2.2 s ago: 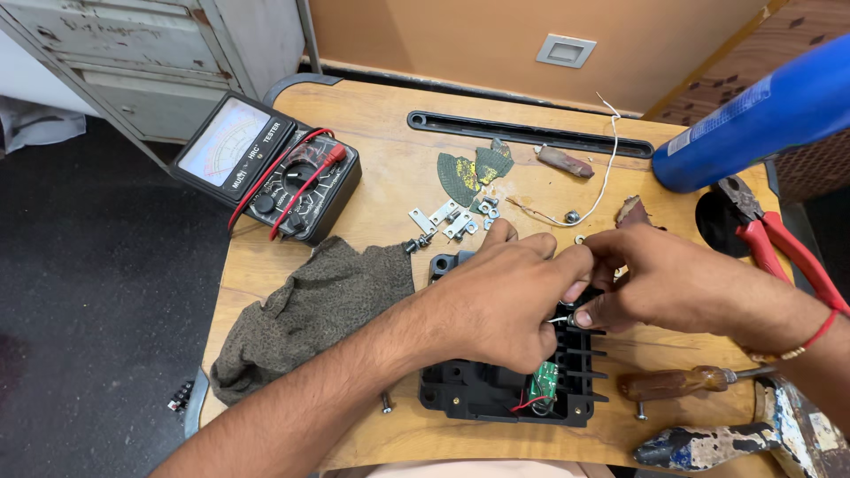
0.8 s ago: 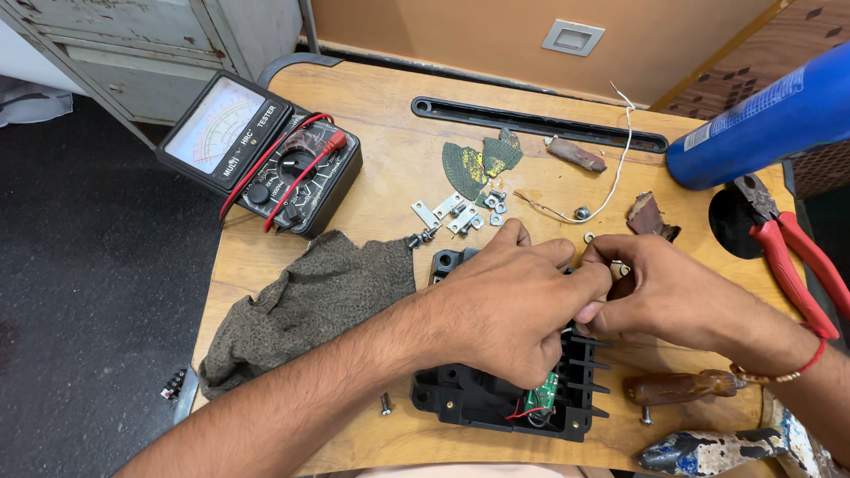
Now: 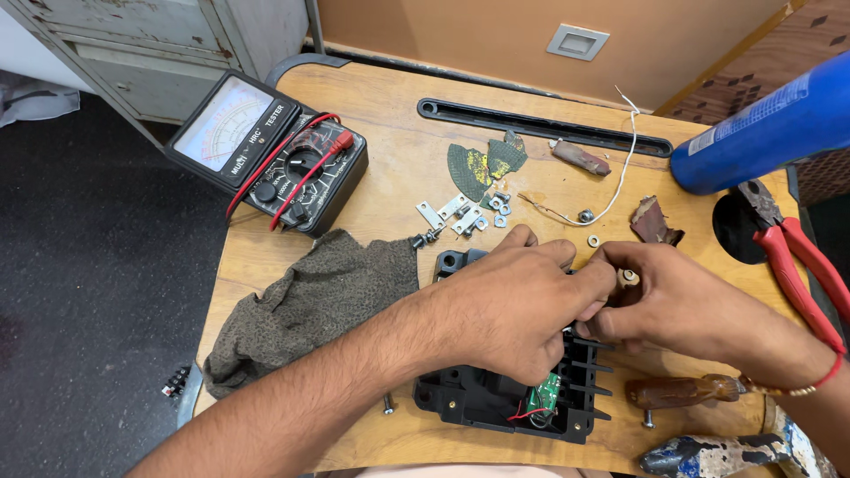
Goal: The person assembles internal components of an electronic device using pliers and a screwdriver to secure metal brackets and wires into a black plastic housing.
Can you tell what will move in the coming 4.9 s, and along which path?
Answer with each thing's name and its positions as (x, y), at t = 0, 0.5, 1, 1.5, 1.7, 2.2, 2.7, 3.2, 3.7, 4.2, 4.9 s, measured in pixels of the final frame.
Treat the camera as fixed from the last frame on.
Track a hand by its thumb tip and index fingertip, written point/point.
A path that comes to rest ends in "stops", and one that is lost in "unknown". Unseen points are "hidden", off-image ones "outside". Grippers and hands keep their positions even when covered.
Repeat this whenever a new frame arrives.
left hand: (542, 344)/(579, 312) (542, 350)/(548, 328) (538, 349)/(549, 317) (544, 348)/(553, 324) (541, 345)/(546, 323) (547, 341)/(554, 318) (542, 353)/(544, 326) (546, 341)/(530, 327) (547, 342)/(534, 327) (535, 343)/(528, 328) (531, 341)/(539, 329)
right hand: (589, 328)/(590, 301) (592, 335)/(604, 302) (594, 338)/(609, 307) (599, 342)/(616, 305) (592, 338)/(611, 309) (590, 335)/(607, 302) (591, 341)/(601, 309) (589, 331)/(616, 315) stops

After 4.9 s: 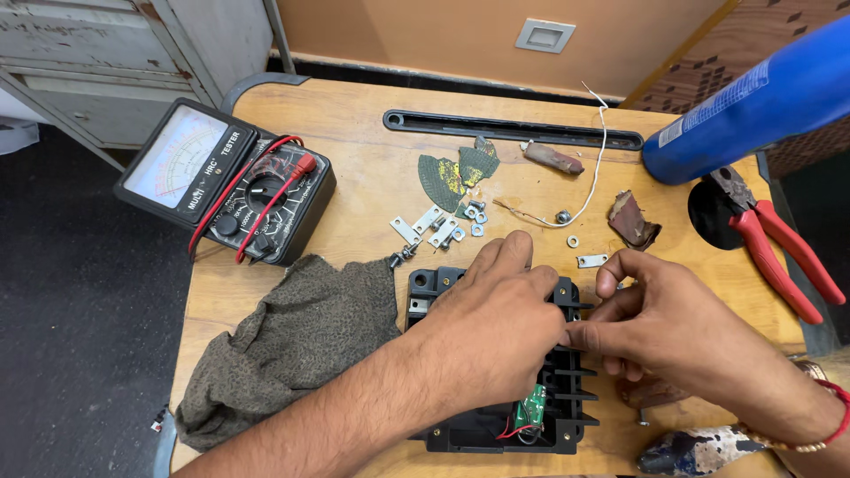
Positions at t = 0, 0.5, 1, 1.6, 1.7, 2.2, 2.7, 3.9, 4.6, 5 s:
yellow screwdriver: hidden hidden hidden hidden (754, 333) (754, 333) (775, 332) (699, 346) (673, 348) (645, 341)
left hand: (518, 351)/(525, 337) (533, 348)/(523, 334) (519, 356)/(517, 332) (527, 349)/(521, 338) (529, 351)/(524, 338) (547, 346)/(534, 335) (550, 351)/(540, 339) (549, 352)/(536, 339) (548, 356)/(536, 341) (537, 359)/(527, 350)
right hand: (570, 332)/(605, 308) (564, 332)/(599, 311) (564, 332)/(599, 308) (566, 334)/(602, 309) (564, 334)/(603, 310) (736, 266)/(741, 263) (747, 337)/(749, 305) (700, 345)/(707, 294) (621, 344)/(680, 277) (619, 370)/(626, 312)

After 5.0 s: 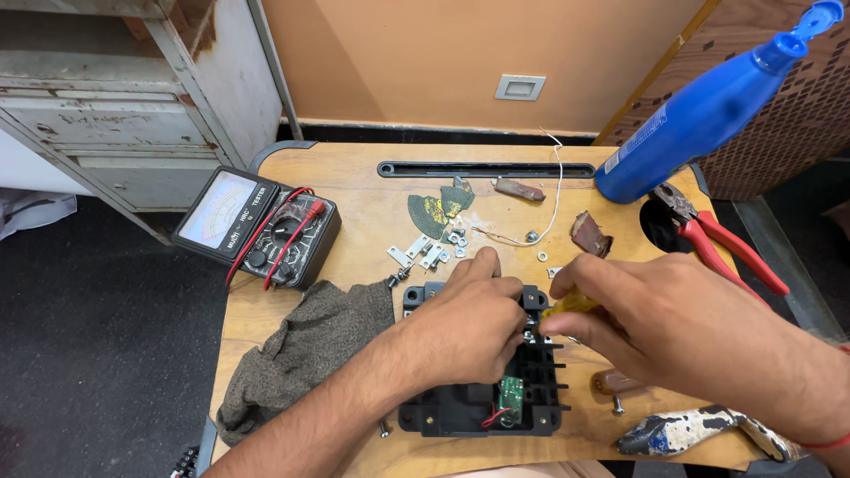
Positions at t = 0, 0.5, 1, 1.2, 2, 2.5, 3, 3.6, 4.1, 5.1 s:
yellow screwdriver: (568, 307) (548, 316) (549, 318) (549, 314) (552, 302) (546, 320) (553, 307) (551, 317) stops
left hand: (510, 347)/(502, 341) (492, 349)/(488, 347) (500, 348)/(494, 344) (481, 352)/(487, 344) (490, 351)/(498, 334) (487, 356)/(494, 342) stops
right hand: (568, 341)/(574, 297) (550, 351)/(523, 303) (551, 310)/(590, 279) (554, 341)/(513, 281) (568, 336)/(535, 279) (592, 370)/(524, 289) (558, 332)/(550, 262) (537, 341)/(571, 294) (563, 341)/(596, 307) (595, 392)/(569, 307)

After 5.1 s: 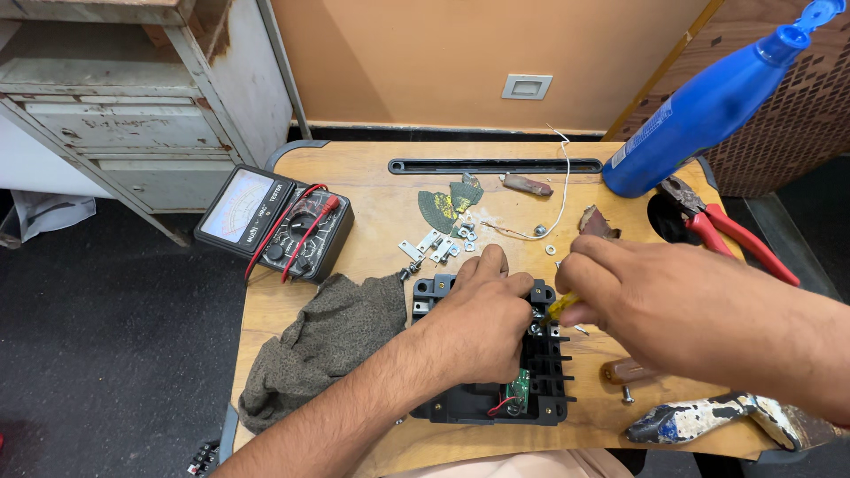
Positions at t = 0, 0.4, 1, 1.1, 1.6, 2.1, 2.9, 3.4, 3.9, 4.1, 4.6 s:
yellow screwdriver: (564, 305) (573, 300) (563, 306) (558, 304) (558, 299) (556, 315) (572, 311) (584, 290) (592, 294) (580, 298) (588, 312)
right hand: (610, 383)/(583, 301) (569, 332)/(607, 277) (565, 338)/(545, 276) (587, 371)/(575, 298) (572, 321)/(543, 282) (563, 342)/(540, 284) (573, 314)/(600, 277) (569, 311)/(609, 261) (579, 320)/(605, 278) (575, 322)/(564, 256) (565, 323)/(596, 297)

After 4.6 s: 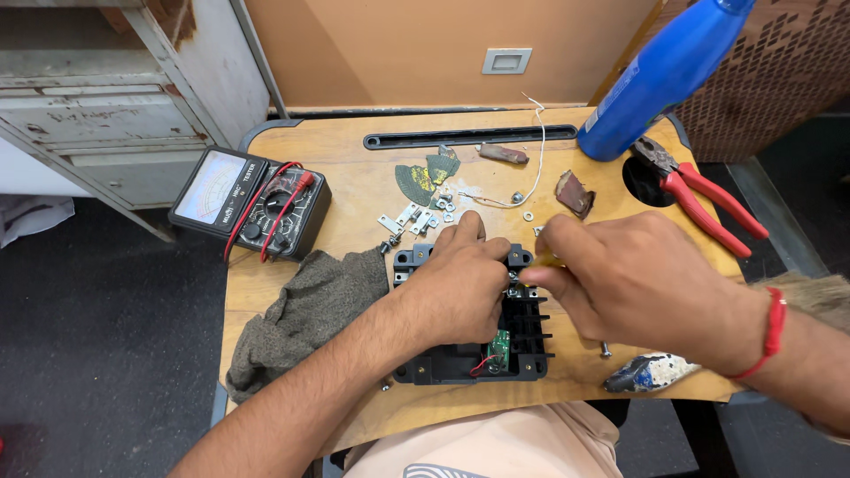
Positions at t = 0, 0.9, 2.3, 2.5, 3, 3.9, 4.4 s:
black plastic housing: (469, 313) (467, 316) (464, 312) (461, 312) (459, 315) (459, 298) (461, 291)
yellow screwdriver: (543, 263) hidden (683, 202) (638, 190) (623, 218) (582, 218) (582, 218)
dark grey cloth: (308, 316) (308, 316) (308, 316) (308, 316) (308, 316) (308, 316) (203, 329)
silver terminal screw: (514, 292) hidden (508, 292) (508, 292) (508, 292) (489, 259) hidden
left hand: (482, 310)/(484, 298) (484, 314)/(484, 303) (488, 279)/(493, 270) (459, 252)/(471, 244) (400, 288)/(406, 254) (438, 391)/(398, 251) (398, 304)/(364, 252)
right hand: (530, 281)/(558, 254) (536, 201)/(569, 252) (672, 161)/(668, 158) (623, 195)/(633, 187) (623, 208)/(631, 195) (529, 341)/(466, 240) (547, 311)/(449, 239)

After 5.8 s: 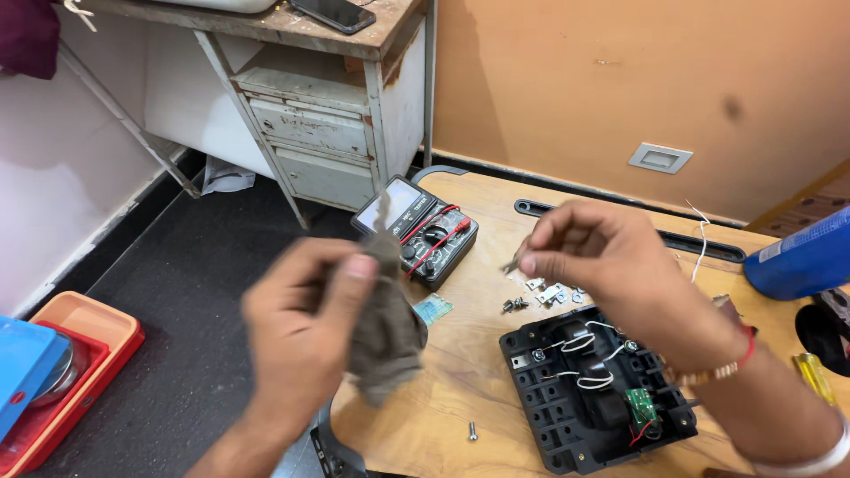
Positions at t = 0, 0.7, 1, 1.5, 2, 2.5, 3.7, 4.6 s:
dark grey cloth: (381, 325) (443, 361) (446, 354) (467, 343) (450, 362) (453, 347) (457, 376) (427, 371)
small metal bracket: (511, 266) (476, 297) hidden hidden hidden hidden hidden hidden
left hand: (362, 265)/(366, 265) (461, 301)/(461, 299) (453, 274)/(447, 304) (463, 301)/(470, 286) (462, 321)/(457, 304) (459, 297)/(463, 289) (487, 320)/(491, 305) (486, 289)/(470, 286)
right hand: (528, 265)/(533, 257) (502, 314)/(489, 293) (454, 364)/(462, 318) (494, 318)/(504, 327) (484, 320)/(473, 298) (478, 298)/(492, 282) (503, 284)/(537, 301) (503, 301)/(515, 297)

